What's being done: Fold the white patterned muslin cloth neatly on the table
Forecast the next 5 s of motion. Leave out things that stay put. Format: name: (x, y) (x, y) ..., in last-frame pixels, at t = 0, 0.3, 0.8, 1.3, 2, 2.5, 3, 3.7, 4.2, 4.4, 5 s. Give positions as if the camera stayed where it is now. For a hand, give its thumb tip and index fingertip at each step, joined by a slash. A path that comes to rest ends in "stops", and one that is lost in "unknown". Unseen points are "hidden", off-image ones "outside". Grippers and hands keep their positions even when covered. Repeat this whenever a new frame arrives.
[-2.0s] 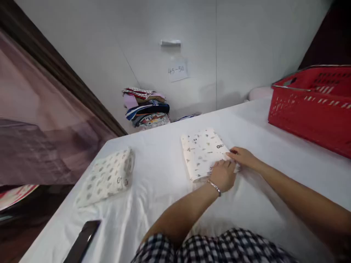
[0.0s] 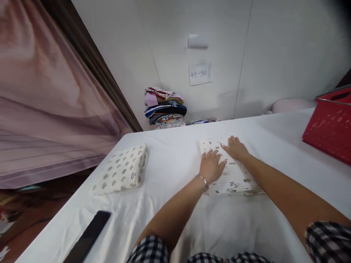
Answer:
white muslin cloth with small prints: (229, 171) (229, 171) (229, 171) (228, 166) (200, 156) (198, 156) (197, 165) (198, 165) (199, 165) (200, 166) (202, 167)
left hand: (226, 161)/(223, 156) (216, 148)/(211, 143) (210, 150)/(205, 144) (209, 160)/(203, 156) (197, 168)/(196, 161) (195, 185)/(200, 174) (206, 180)/(205, 174) (222, 172)/(223, 170) (226, 176)/(225, 176) (227, 179)/(228, 174) (184, 185)/(187, 179)
right hand: (223, 145)/(228, 139) (222, 145)/(228, 139) (224, 143)/(227, 138) (244, 163)/(249, 153) (227, 138)/(226, 139) (219, 147)/(223, 147) (232, 174)/(228, 170) (229, 178)/(228, 166) (232, 173)/(229, 165) (230, 173)/(229, 165) (234, 173)/(233, 164)

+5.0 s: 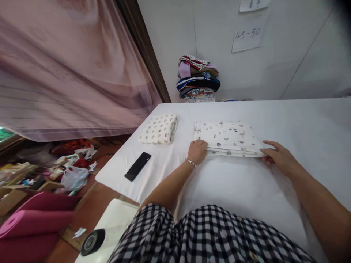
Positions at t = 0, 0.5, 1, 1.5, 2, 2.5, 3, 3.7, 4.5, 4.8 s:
left hand: (205, 150)/(208, 147) (200, 151)/(202, 147) (201, 152)/(202, 152) (202, 153)/(202, 152) (200, 150)/(199, 152) (203, 153)/(202, 151) (201, 151)/(200, 151) (216, 153)/(216, 147) (213, 154)/(214, 147) (207, 146)/(207, 141)
right hand: (259, 151)/(260, 144) (236, 151)/(233, 149) (238, 152)/(233, 153) (243, 157)/(237, 150) (245, 156)/(237, 151) (246, 157)/(238, 149) (245, 157)/(236, 151) (251, 157)/(244, 146) (255, 155)/(246, 145) (255, 151)/(251, 141)

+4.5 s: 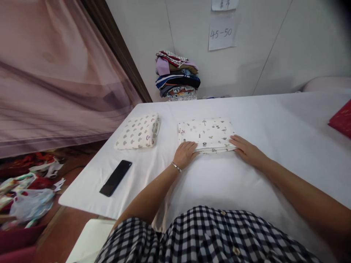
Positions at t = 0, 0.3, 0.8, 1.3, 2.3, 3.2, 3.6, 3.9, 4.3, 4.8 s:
white muslin cloth with small prints: (206, 134) (206, 135) (209, 136) (211, 130) (209, 127) stops
left hand: (199, 153)/(198, 146) (191, 146)/(191, 141) (185, 127)/(182, 126) unknown
right hand: (236, 149)/(228, 141) (236, 145)/(232, 137) (223, 126)/(230, 117) (229, 120)/(235, 115) (231, 137)/(227, 137) (231, 140)/(227, 139) (230, 145)/(226, 140) (232, 141)/(226, 139) (229, 141)/(224, 137) (229, 140)/(224, 139)

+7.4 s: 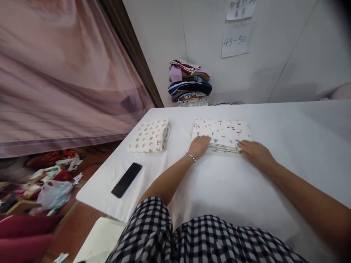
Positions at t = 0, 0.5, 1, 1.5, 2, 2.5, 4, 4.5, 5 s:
left hand: (206, 144)/(211, 139) (197, 146)/(201, 141) (194, 148)/(196, 140) (194, 139)/(192, 144) (194, 142)/(191, 147) (195, 143)/(193, 145) unknown

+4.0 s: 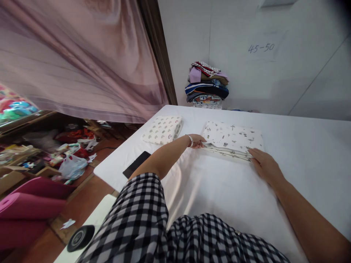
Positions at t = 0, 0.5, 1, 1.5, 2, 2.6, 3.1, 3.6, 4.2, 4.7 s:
right hand: (253, 158)/(247, 151) (252, 158)/(246, 151) (252, 159)/(246, 151) (253, 158)/(246, 149) (252, 158)/(245, 152) (237, 150)/(231, 148) (234, 155)/(230, 151) (235, 156)/(230, 150) (236, 153)/(230, 150) (247, 157)/(242, 149)

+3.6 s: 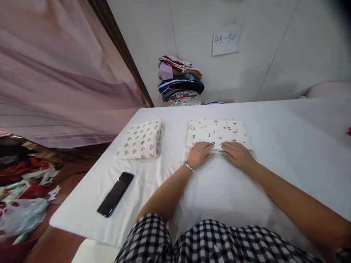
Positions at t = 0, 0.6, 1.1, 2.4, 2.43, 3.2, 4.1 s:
left hand: (213, 153)/(214, 147) (215, 151)/(214, 145) (215, 150)/(217, 145) (215, 149)/(217, 144) (215, 149)/(217, 143) (214, 148)/(219, 145) (230, 147)/(233, 141)
right hand: (225, 152)/(219, 148) (226, 150)/(219, 147) (237, 152)/(231, 144) (250, 153)/(247, 143) (251, 152)/(248, 142) (247, 147)/(246, 139) (248, 151)/(241, 144)

